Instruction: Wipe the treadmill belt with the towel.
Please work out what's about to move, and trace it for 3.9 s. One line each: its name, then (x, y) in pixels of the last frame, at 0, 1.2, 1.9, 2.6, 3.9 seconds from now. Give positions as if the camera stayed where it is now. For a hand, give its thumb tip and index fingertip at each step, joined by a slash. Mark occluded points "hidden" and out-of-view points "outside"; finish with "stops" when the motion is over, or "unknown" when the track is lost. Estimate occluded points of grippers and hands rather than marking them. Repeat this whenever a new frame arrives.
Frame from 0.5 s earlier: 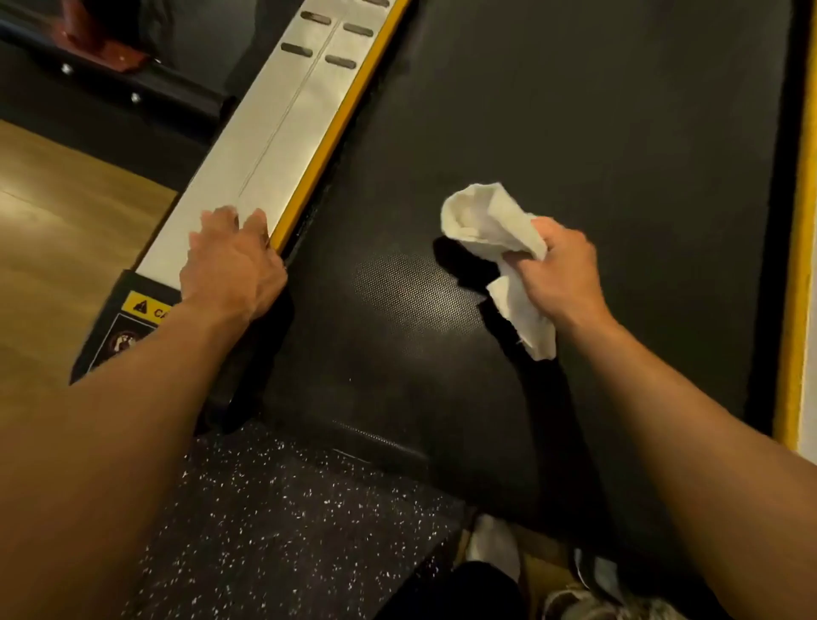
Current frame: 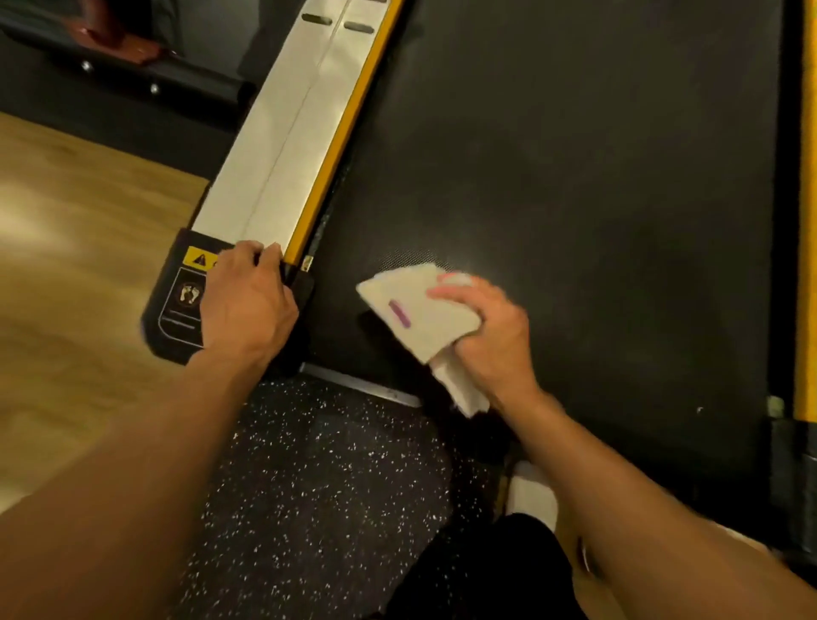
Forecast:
white towel: (428, 326) (332, 321) (484, 478) (594, 404) (493, 299)
left hand: (281, 281)/(271, 249) (266, 301)/(270, 254) (362, 340)/(382, 297) (454, 379)/(451, 321) (356, 363)/(360, 311)
right hand: (437, 319)/(431, 291) (357, 343)/(327, 313) (492, 499)/(471, 482) (621, 456)/(608, 411) (494, 304)/(504, 265)

